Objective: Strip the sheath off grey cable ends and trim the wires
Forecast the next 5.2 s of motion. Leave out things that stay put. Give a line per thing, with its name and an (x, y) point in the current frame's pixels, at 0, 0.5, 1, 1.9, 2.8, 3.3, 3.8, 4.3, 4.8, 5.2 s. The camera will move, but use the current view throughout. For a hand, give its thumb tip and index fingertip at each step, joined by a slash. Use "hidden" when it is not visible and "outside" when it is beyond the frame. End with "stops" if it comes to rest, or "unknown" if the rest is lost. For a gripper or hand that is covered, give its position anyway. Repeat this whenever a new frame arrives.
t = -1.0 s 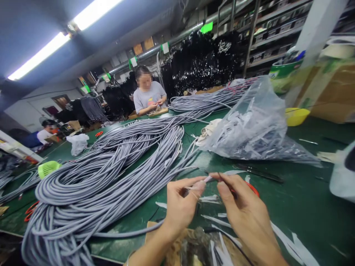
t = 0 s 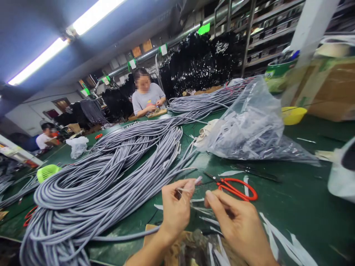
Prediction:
grey cable: (190, 187) (192, 187) (193, 188) (193, 203) (197, 197) (186, 187) (182, 190) (181, 176) stops
red-handled scissors: (232, 187) (232, 187) (232, 187) (232, 187) (232, 187) (232, 187) (232, 187) (232, 187) (223, 190) (215, 186)
left hand: (195, 177)/(202, 181) (199, 180)/(208, 187) (201, 185)/(209, 198) (202, 200)/(208, 208) (194, 192)/(202, 192) (184, 181)/(192, 190) (179, 179)/(193, 193) (181, 171)/(187, 184) (182, 178)/(188, 181) (187, 179)/(187, 182)
right hand: (206, 193)/(209, 214) (208, 192)/(204, 205) (228, 178)/(217, 172) (201, 195)/(209, 207) (209, 195)/(203, 201) (202, 200)/(205, 215) (206, 187)/(209, 203) (197, 213)/(197, 225) (237, 191)/(232, 194) (196, 187)/(206, 181)

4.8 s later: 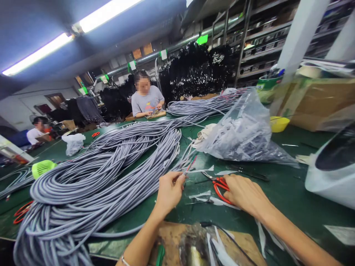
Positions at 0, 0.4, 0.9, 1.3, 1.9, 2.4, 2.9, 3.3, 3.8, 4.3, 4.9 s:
grey cable: (183, 174) (185, 174) (183, 180) (192, 179) (181, 173) (185, 179) (193, 182) (187, 186) (191, 183) (188, 185) (181, 176)
red-handled scissors: (220, 187) (216, 180) (204, 184) (208, 189) (205, 189) (207, 190) (222, 184) (220, 184) (225, 186) (221, 187) (215, 188)
left hand: (184, 174)/(189, 177) (191, 174)/(190, 178) (187, 176)/(184, 166) (199, 181)/(193, 177) (184, 172)/(182, 171) (192, 177)/(185, 177) (202, 178)/(196, 185) (185, 169)/(185, 177) (197, 178)/(190, 177) (192, 172)/(193, 180) (185, 176)/(181, 184)
right hand: (232, 188)/(228, 190) (199, 181)/(207, 176) (189, 182)/(199, 181) (200, 184)/(205, 190) (199, 183)/(207, 183) (205, 186)/(211, 196) (198, 180)/(214, 186) (198, 179)/(212, 188) (201, 179)/(215, 189) (197, 180)/(208, 187) (200, 184)/(210, 193)

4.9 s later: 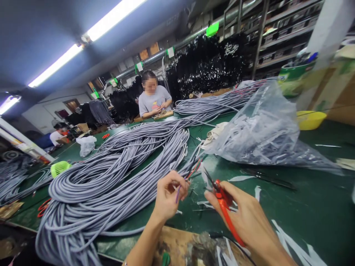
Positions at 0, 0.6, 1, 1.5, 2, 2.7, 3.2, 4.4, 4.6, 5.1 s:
grey cable: (184, 182) (188, 187) (189, 183) (197, 188) (194, 196) (178, 238) hidden hidden hidden hidden
red-handled scissors: (221, 198) (215, 204) (220, 207) (233, 203) (233, 200) (234, 195) (278, 204) stops
thin metal pick: hidden hidden hidden hidden hidden hidden hidden (267, 184) (265, 182) (250, 192)
left hand: (189, 182)/(185, 190) (184, 191)/(197, 203) (198, 189)/(191, 179) (206, 191)/(204, 192) (194, 180)/(192, 188) outside/(164, 248) unknown
right hand: (206, 191)/(218, 202) (205, 195)/(212, 204) (212, 195)/(219, 212) (206, 190)/(217, 195) (208, 187)/(221, 193) (224, 188)/(229, 193) (227, 200)/(225, 206) (234, 174)/(226, 174) (235, 173)/(230, 177) (219, 179)/(218, 182)

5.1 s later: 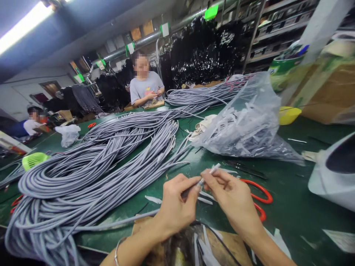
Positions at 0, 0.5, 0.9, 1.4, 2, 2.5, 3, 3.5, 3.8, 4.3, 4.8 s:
grey cable: (200, 183) (192, 177) (192, 180) (191, 182) (190, 182) (193, 183) (185, 175) (192, 182) (194, 182) (193, 182) (188, 178)
thin metal pick: (230, 186) (217, 194) (216, 197) (214, 200) (219, 198) (218, 201) (223, 200) (220, 197) (221, 195) (221, 196) (223, 204)
left hand: (197, 185)/(205, 181) (191, 180)/(196, 175) (193, 182)/(197, 176) (192, 182)/(196, 181) (192, 182)/(195, 180) (193, 185)/(197, 183) (184, 174)/(189, 177) (192, 182)/(195, 183) (193, 183)/(196, 183) (191, 183)/(196, 183) (189, 178)/(193, 180)
right hand: (202, 174)/(201, 175) (202, 181)/(196, 186) (197, 180)/(197, 196) (202, 187)/(195, 189) (202, 184)/(197, 190) (203, 186)/(197, 191) (203, 187)/(199, 195) (205, 181)/(201, 189) (203, 180)/(200, 193) (205, 181)/(202, 194) (205, 189)/(200, 195)

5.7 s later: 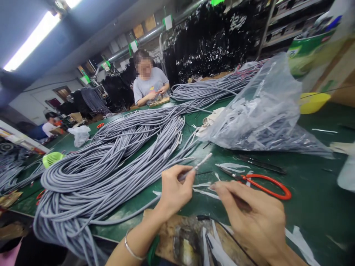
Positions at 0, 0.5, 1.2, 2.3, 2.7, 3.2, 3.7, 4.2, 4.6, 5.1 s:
grey cable: (193, 171) (199, 174) (191, 168) (190, 170) (197, 177) (187, 169) (194, 175) (193, 176) (199, 179) (193, 171)
thin metal pick: (240, 202) (230, 192) (225, 198) (226, 194) (224, 191) (222, 192) (221, 193) (223, 194) (225, 196) (233, 189)
left hand: (194, 171)/(198, 173) (198, 175)/(202, 178) (188, 167)/(194, 173) (188, 168)/(195, 179) (194, 175)/(200, 184) (186, 166)/(191, 179) (197, 171)/(193, 187) (199, 172)/(194, 187) (202, 178)/(203, 188) (198, 171)/(198, 178)
right hand: (215, 185)/(209, 192) (212, 176)/(208, 189) (206, 186)/(202, 191) (207, 181)/(203, 188) (206, 176)/(202, 186) (218, 201)/(208, 205) (205, 177)/(200, 186) (206, 178)/(200, 187) (208, 182)/(202, 190) (216, 173)/(213, 178)

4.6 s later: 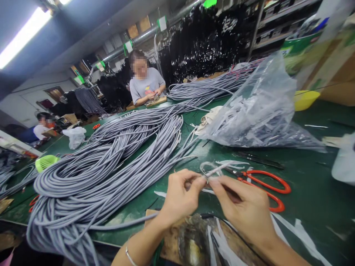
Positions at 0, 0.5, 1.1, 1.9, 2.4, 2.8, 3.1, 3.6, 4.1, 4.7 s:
grey cable: (203, 177) (196, 169) (192, 167) (196, 172) (199, 173) (199, 175) (202, 177) (197, 179) (199, 173) (203, 173)
thin metal pick: (231, 194) (238, 186) (236, 185) (233, 185) hidden hidden hidden hidden hidden (251, 195)
left hand: (206, 176)/(207, 186) (203, 169)/(201, 176) (199, 167)/(198, 175) (195, 173)/(197, 174) (195, 174)/(201, 178) (195, 175)/(201, 180) (199, 179)/(204, 183) (193, 178)/(201, 172) (204, 172)/(201, 182) (207, 170)/(201, 181)
right hand: (213, 179)/(206, 189) (220, 170)/(216, 175) (212, 188)/(209, 196) (214, 170)/(213, 173) (215, 178)/(211, 181) (214, 178)/(211, 179) (215, 179)/(210, 185) (211, 204)/(203, 210) (203, 174)/(204, 157) (212, 179)/(220, 165)

